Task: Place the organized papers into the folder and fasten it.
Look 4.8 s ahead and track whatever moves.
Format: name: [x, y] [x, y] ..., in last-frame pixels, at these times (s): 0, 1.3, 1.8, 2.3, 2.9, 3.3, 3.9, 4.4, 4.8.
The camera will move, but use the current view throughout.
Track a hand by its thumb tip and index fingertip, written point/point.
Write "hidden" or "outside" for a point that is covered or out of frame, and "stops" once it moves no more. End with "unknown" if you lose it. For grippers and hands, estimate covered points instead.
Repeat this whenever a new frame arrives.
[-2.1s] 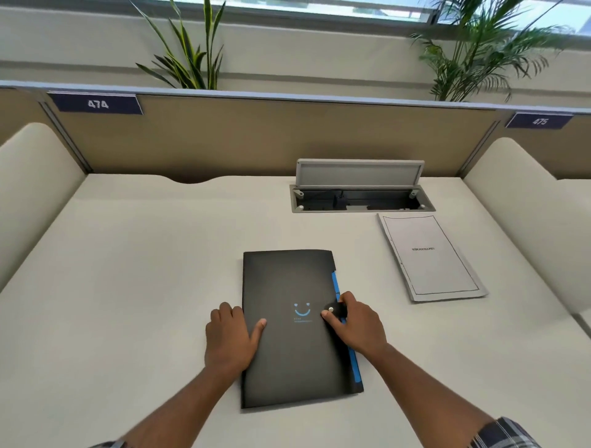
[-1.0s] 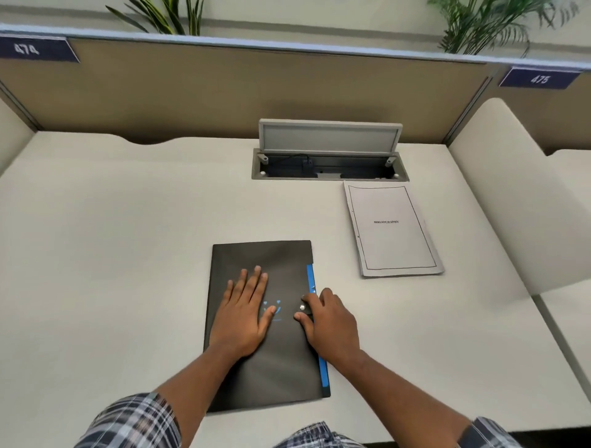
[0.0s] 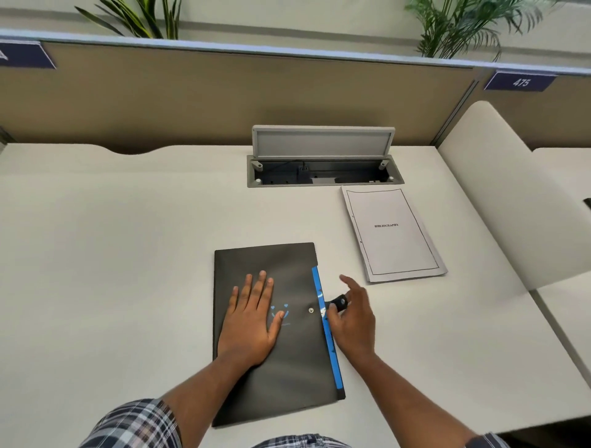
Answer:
stack of white printed papers: [388, 228] [388, 228] [388, 228] [387, 227] [403, 235] [424, 243] [430, 255] [436, 259] [418, 257]
left hand: [278, 312]/[267, 279] [335, 260]/[323, 245] [362, 260]/[355, 236] [361, 259]/[354, 235] [367, 231]/[354, 226] [389, 231]/[386, 230] [399, 248]/[401, 241] [407, 249]/[401, 241] [385, 256]/[388, 250]
right hand: [332, 307]/[339, 278] [390, 258]/[392, 249] [411, 240]/[430, 232] [411, 230]/[415, 232] [436, 244]/[433, 234] [450, 240]/[458, 225] [447, 253]/[448, 252] [457, 260]/[460, 257] [431, 267]/[440, 261]

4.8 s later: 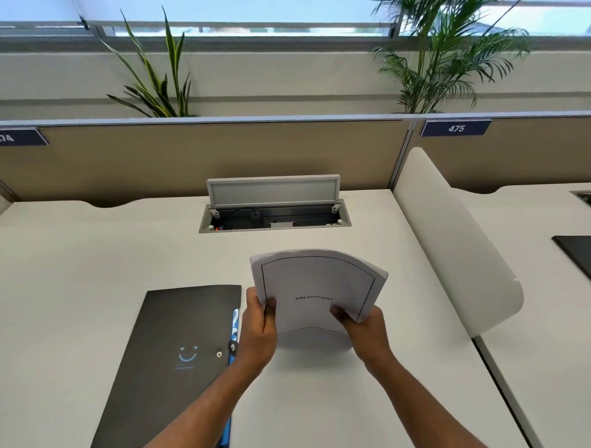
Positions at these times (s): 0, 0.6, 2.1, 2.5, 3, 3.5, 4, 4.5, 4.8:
stack of white printed papers: [314, 297] [330, 260] [291, 288] [293, 284] [299, 280] [298, 272] [312, 273] [305, 276] [302, 283]
left hand: [272, 296]/[273, 291] [277, 274]/[272, 267] [239, 296]/[228, 289] [240, 289]/[233, 281] [251, 303]/[246, 302] [242, 290]/[236, 283] [245, 303]/[215, 299] [257, 262]/[264, 262] [257, 280]/[265, 274]
right hand: [332, 308]/[339, 303] [333, 287]/[334, 279] [348, 291]/[345, 263] [331, 292]/[336, 292] [333, 301]/[338, 300] [337, 292]/[369, 292] [341, 276]/[343, 274] [337, 273]/[338, 272] [344, 267]/[381, 233]

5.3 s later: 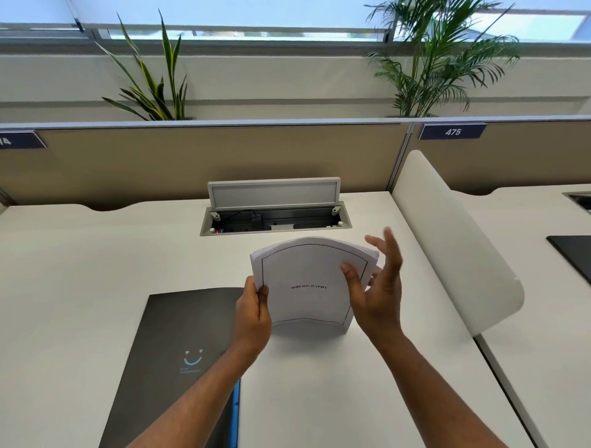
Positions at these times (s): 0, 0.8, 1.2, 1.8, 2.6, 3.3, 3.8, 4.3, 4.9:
black folder with blue dividers: [185, 363] [185, 363] [185, 363] [185, 363] [171, 367] [164, 368] [177, 362] [188, 358] [192, 349]
stack of white printed papers: [309, 285] [275, 307] [280, 314] [288, 350] [281, 361] [279, 350] [282, 321] [258, 324] [226, 330]
left hand: [264, 288]/[271, 283] [229, 308]/[235, 312] [221, 353]/[224, 336] [235, 388]/[235, 348] [203, 388]/[213, 358] [192, 369]/[165, 328] [185, 356]/[182, 319] [193, 350]/[188, 315] [194, 337]/[193, 302]
right hand: [345, 263]/[384, 230] [300, 317]/[299, 311] [302, 330]/[303, 323] [314, 360]/[314, 361] [307, 370]/[305, 361] [305, 361]/[302, 355] [308, 337]/[306, 330] [284, 322]/[285, 316] [244, 331]/[251, 325]

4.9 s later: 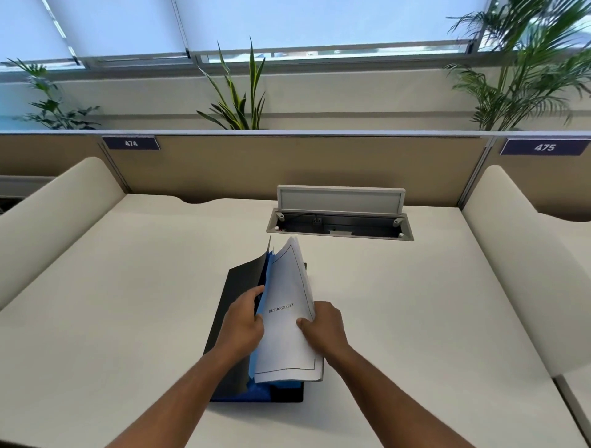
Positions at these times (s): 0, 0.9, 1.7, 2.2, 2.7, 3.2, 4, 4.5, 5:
black folder with blue dividers: [254, 326] [233, 315] [256, 321] [258, 320] [259, 322] [259, 320] [255, 313] [239, 283] [224, 237]
stack of white printed papers: [285, 314] [267, 306] [279, 358] hidden hidden hidden hidden hidden hidden
left hand: [259, 314]/[260, 284] [257, 304]/[250, 276] [279, 329]/[293, 308] [285, 332]/[288, 317] [271, 339]/[283, 321] [270, 330]/[283, 329] [221, 314]/[220, 302] [209, 276]/[202, 271] [204, 236]/[195, 231]
right hand: [301, 318]/[307, 315] [251, 309]/[265, 308] [314, 318]/[313, 316] [299, 317]/[304, 318] [300, 351]/[292, 319] [289, 343]/[289, 329] [293, 320]/[300, 318] [266, 274]/[281, 282] [243, 232]/[247, 233]

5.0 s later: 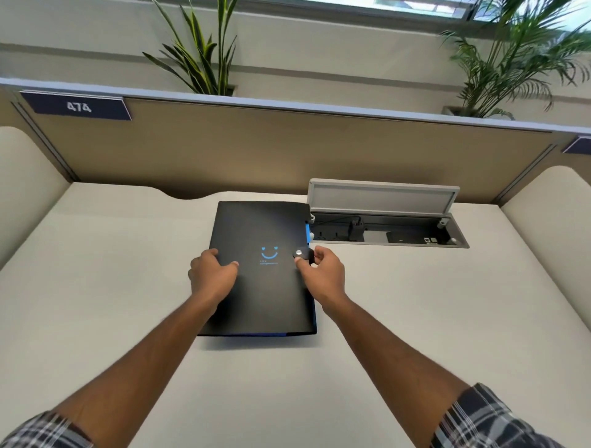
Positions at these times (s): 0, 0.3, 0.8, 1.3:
black folder with blue dividers: [261, 261] [251, 242] stops
left hand: [234, 262]/[213, 251] [230, 242]/[215, 236] [230, 256]/[217, 247] [228, 254]/[210, 236]
right hand: [297, 258]/[306, 261] [279, 245]/[292, 229] [278, 254]/[293, 236] [276, 257]/[291, 235]

